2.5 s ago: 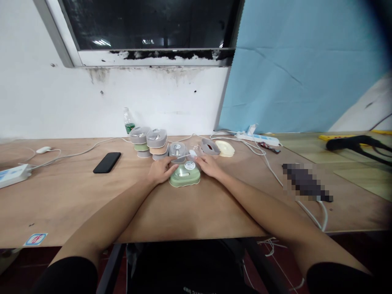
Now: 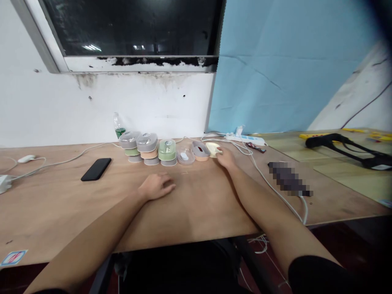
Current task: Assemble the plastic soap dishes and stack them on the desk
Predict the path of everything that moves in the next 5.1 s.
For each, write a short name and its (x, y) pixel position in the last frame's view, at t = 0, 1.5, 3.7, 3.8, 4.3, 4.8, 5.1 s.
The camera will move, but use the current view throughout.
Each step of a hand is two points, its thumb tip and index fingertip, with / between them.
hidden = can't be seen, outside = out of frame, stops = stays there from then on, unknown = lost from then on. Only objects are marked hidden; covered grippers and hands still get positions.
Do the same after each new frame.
right hand: (219, 154)/(217, 149) (287, 162)/(281, 162) (279, 159)/(282, 150) (279, 160)/(282, 150) (258, 147)/(258, 138) (195, 159)/(191, 153) (196, 156)/(195, 147)

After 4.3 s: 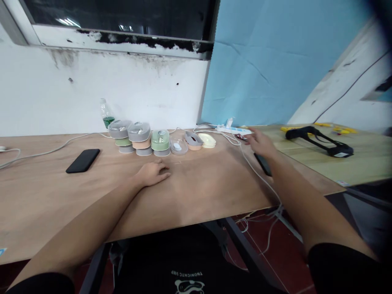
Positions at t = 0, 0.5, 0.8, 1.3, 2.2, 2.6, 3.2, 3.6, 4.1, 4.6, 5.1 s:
cream soap dish base: (208, 140) (208, 140) (208, 140) (206, 139) (171, 171) (169, 174) stops
gray slotted soap tray: (194, 140) (194, 140) (194, 140) (194, 140) (190, 139) (192, 138) (173, 159) (171, 156) (169, 166) stops
left hand: (170, 174)/(168, 170) (169, 174)/(168, 169) (168, 174)/(168, 169) (168, 174)/(167, 169) (168, 168)/(164, 163) (164, 160)/(160, 152) (161, 156)/(160, 152) (158, 154)/(156, 151) (156, 159)/(158, 161) (158, 162)/(158, 165) (167, 164)/(163, 158)
right hand: (246, 137)/(247, 129) (188, 149)/(184, 143) (189, 146)/(188, 138) (208, 144)/(208, 143) (193, 146)/(192, 141) (199, 142)/(199, 140) (188, 152)/(188, 156) (187, 147)/(182, 142) (178, 158)/(176, 158) (178, 159)/(175, 157) (188, 146)/(188, 145)

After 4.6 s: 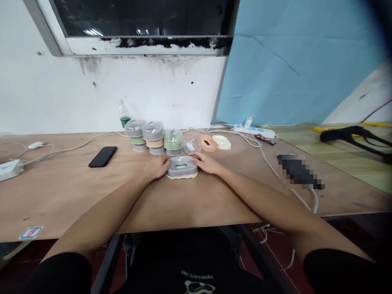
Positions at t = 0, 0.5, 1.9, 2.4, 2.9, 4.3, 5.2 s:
clear lid with round sticker: (191, 145) (191, 145) (191, 146) (192, 147) (191, 147) (183, 156) (183, 160)
left hand: (170, 161)/(170, 164) (179, 164)/(175, 157) (181, 175)/(176, 154) (182, 173)/(175, 155) (181, 172)/(174, 155) (173, 155)/(167, 167) (171, 155)/(171, 160)
right hand: (190, 159)/(187, 156) (201, 146)/(201, 145) (197, 155)/(198, 154) (196, 155)/(198, 153) (196, 154)/(197, 154) (192, 149)/(198, 161) (192, 174)/(184, 155)

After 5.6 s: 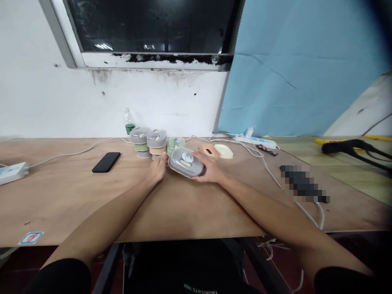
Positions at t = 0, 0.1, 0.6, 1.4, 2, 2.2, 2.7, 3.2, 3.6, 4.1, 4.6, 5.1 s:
cream soap dish base: (183, 172) (185, 162) (179, 145) (175, 148) stops
gray slotted soap tray: (186, 164) (187, 154) (179, 140) (175, 142) stops
clear lid with round sticker: (187, 159) (189, 148) (179, 135) (175, 136) stops
cream soap dish base: (224, 151) (224, 151) (224, 151) (221, 149) (227, 147) (218, 136) (184, 178) (185, 179) (186, 185) stops
peach slotted soap tray: (209, 151) (209, 151) (209, 151) (209, 151) (209, 151) (209, 151) (209, 151) (208, 152) (206, 141) (187, 168) (184, 177) (185, 176)
left hand: (164, 153)/(170, 161) (166, 154)/(170, 162) (178, 170)/(176, 172) (178, 171)/(175, 172) (179, 172)/(176, 172) (176, 163)/(176, 168) (177, 168)/(174, 169) (178, 171)/(176, 172) (179, 167)/(173, 154) (175, 163)/(173, 156) (172, 168)/(175, 168) (174, 169)/(173, 171)
right hand: (192, 178)/(190, 153) (190, 167)/(194, 144) (176, 145)/(189, 130) (219, 154)/(218, 150) (228, 151)/(230, 151) (220, 150)/(221, 147) (194, 171)/(194, 168) (210, 159)/(210, 157) (208, 156)/(215, 150) (199, 160)/(200, 164) (191, 169)/(202, 174) (192, 169)/(203, 173)

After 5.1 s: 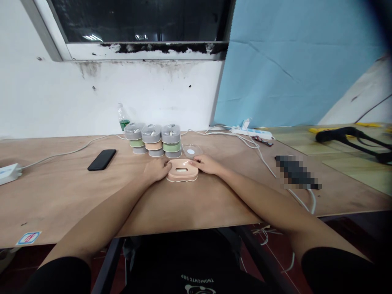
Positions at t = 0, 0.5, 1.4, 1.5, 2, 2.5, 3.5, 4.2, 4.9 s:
peach slotted soap tray: (182, 170) (182, 170) (180, 169) (180, 169) (180, 169) (181, 169) (191, 152) stops
clear lid with round sticker: (191, 151) (191, 150) (180, 155) (180, 157) (181, 163) (181, 162) (191, 146) stops
left hand: (170, 163)/(171, 166) (170, 165)/(171, 161) (170, 156)/(167, 146) (169, 155)/(167, 149) (170, 160)/(170, 163) (171, 156)/(170, 161) (176, 167)/(171, 167) stops
right hand: (189, 162)/(200, 167) (196, 153)/(196, 153) unknown

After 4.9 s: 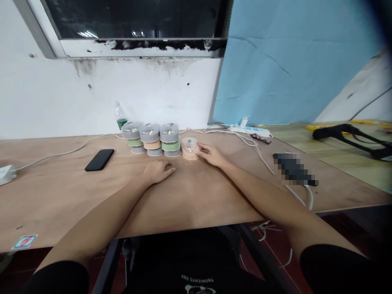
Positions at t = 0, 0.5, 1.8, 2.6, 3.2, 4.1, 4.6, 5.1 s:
peach slotted soap tray: (190, 151) (190, 151) (190, 151) (192, 149) (197, 144) (205, 143) (211, 144) (211, 144)
clear lid with round sticker: (190, 145) (211, 141) (198, 138) stops
right hand: (197, 152)/(196, 143) (220, 135)/(216, 143) (204, 151)/(206, 150) (196, 152)/(193, 151) (204, 143)/(202, 145) (207, 145)/(208, 137) (196, 155)/(202, 158) (212, 143)/(216, 140)

